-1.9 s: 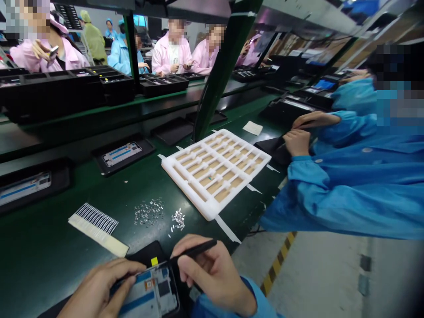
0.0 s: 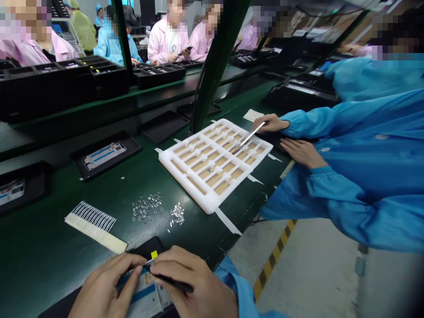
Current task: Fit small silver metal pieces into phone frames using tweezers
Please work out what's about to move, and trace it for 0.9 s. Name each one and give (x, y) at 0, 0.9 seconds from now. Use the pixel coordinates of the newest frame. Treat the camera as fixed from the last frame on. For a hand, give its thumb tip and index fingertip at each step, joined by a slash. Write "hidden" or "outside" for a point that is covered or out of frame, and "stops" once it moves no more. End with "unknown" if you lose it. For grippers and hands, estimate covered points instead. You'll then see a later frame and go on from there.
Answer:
black tweezers: (171, 282) (183, 261)
left hand: (141, 268)/(147, 260) (109, 235)/(107, 237)
right hand: (157, 280)/(144, 273) (168, 263)/(160, 257)

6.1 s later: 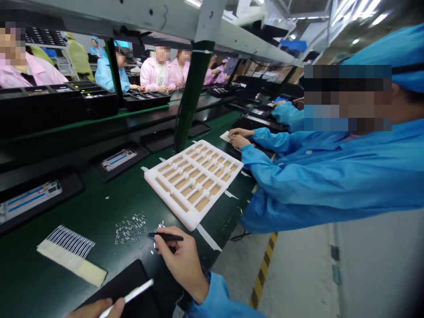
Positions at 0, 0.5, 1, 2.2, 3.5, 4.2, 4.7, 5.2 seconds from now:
black tweezers: (166, 237) (164, 234) (181, 254) (154, 285) (153, 310) outside (162, 315) (160, 310)
right hand: (156, 235)/(154, 232) (153, 234)/(152, 233) (158, 262)/(155, 262) (139, 292)/(135, 295) (138, 308)/(126, 304) (141, 313)/(130, 308) (147, 310)/(135, 307) (146, 308)/(135, 303)

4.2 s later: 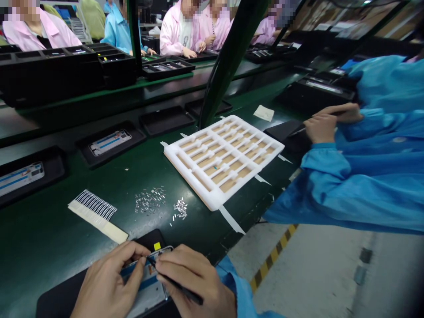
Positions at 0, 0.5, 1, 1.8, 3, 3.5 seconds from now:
black tweezers: (178, 285) (184, 280) (182, 276) (182, 274) (179, 270) (185, 246)
left hand: (145, 256)/(147, 258) (144, 260)/(148, 262) (145, 258)/(149, 261) (144, 258)/(152, 260) (143, 260)/(152, 255) (140, 262)/(151, 255)
right hand: (163, 274)/(152, 269) (168, 273)/(158, 270) (166, 271)/(157, 266) (170, 277)/(160, 270) (167, 273)/(157, 267) (172, 246)/(164, 242)

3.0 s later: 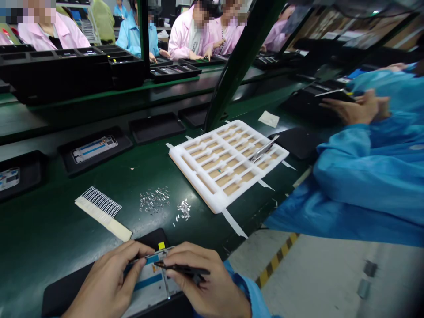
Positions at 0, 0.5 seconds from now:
black tweezers: (183, 269) (189, 245)
right hand: (171, 270)/(162, 264) (177, 245)/(169, 240)

